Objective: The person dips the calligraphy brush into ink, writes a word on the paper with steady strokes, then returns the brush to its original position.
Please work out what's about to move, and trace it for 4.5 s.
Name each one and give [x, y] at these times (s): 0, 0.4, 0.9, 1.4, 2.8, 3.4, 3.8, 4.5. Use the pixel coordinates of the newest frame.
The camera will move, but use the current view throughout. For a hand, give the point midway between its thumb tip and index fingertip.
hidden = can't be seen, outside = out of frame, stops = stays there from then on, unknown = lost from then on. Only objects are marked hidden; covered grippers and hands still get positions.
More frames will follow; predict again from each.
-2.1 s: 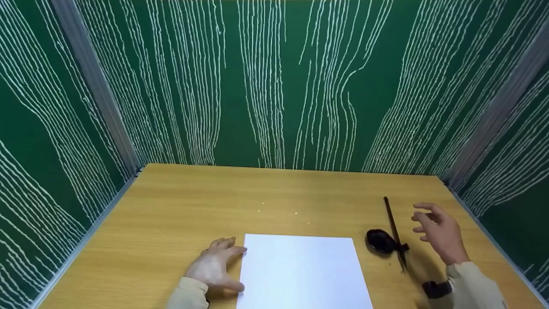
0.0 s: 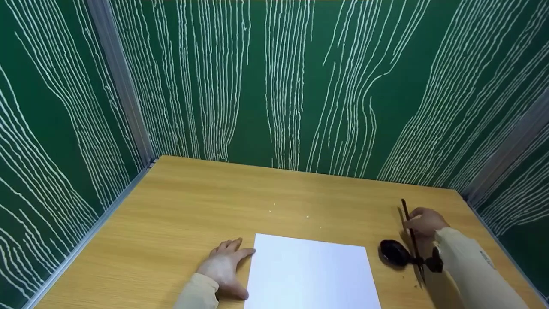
dark wooden calligraphy brush: [413, 240] [423, 227] [436, 216] [427, 220] [452, 226] [459, 224] [410, 215] [323, 199]
right hand: [418, 221] [431, 204] [455, 206] [444, 210] [472, 216] [483, 213] unknown

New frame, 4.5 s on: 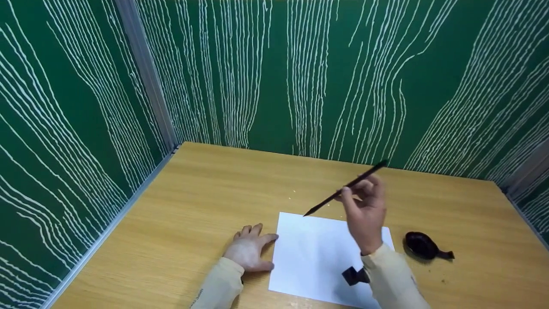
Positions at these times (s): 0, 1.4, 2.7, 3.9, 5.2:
dark wooden calligraphy brush: [346, 188] [310, 200] [309, 205] [314, 199] [317, 205]
right hand: [361, 180] [322, 194] [322, 196] [327, 193] [329, 194]

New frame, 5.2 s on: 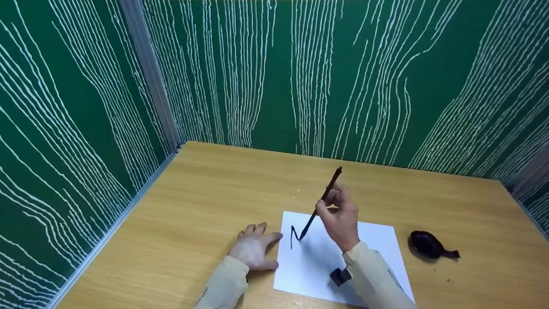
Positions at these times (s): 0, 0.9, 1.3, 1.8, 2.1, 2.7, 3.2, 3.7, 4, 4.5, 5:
dark wooden calligraphy brush: [322, 203] [325, 202] [328, 198] [333, 197] [332, 198] [333, 204] [334, 207] [339, 200] [341, 198] [352, 194] [349, 195]
right hand: [334, 193] [338, 192] [341, 190] [346, 188] [345, 190] [345, 192] [347, 193] [353, 189] [355, 188] [366, 184] [363, 185]

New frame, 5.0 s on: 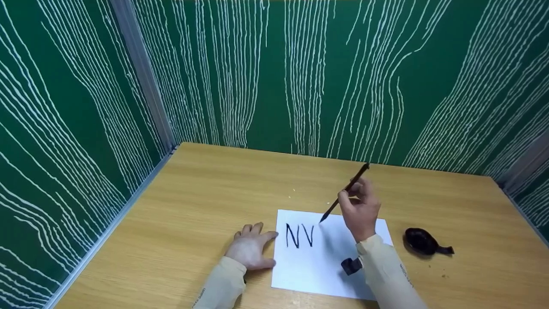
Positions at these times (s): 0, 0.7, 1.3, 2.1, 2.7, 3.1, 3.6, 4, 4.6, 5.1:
dark wooden calligraphy brush: [344, 194] [341, 199] [348, 198] [346, 196] [346, 202] [350, 200] [353, 194] [352, 194] [355, 194] [358, 196]
right hand: [358, 184] [354, 187] [360, 186] [360, 185] [358, 187] [364, 185] [369, 184] stops

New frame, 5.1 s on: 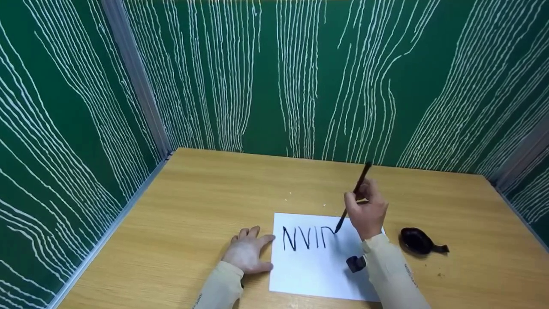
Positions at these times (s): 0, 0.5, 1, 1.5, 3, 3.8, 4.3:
dark wooden calligraphy brush: [353, 197] [348, 202] [338, 206] [349, 203] [367, 204] [367, 210] [373, 209]
right hand: [365, 186] [358, 188] [348, 192] [360, 190] [380, 196] [381, 198] [388, 197]

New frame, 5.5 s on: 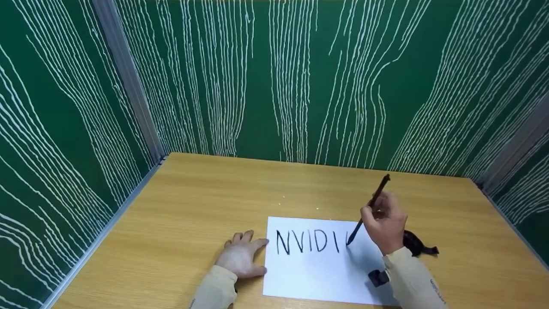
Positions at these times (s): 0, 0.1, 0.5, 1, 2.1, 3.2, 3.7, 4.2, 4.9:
dark wooden calligraphy brush: [368, 210] [367, 211] [373, 209] [377, 204] [380, 211] [375, 209] [377, 209] [380, 208] [388, 202]
right hand: [380, 200] [380, 200] [387, 198] [392, 196] [393, 199] [390, 196] [391, 196] [394, 195] [405, 187]

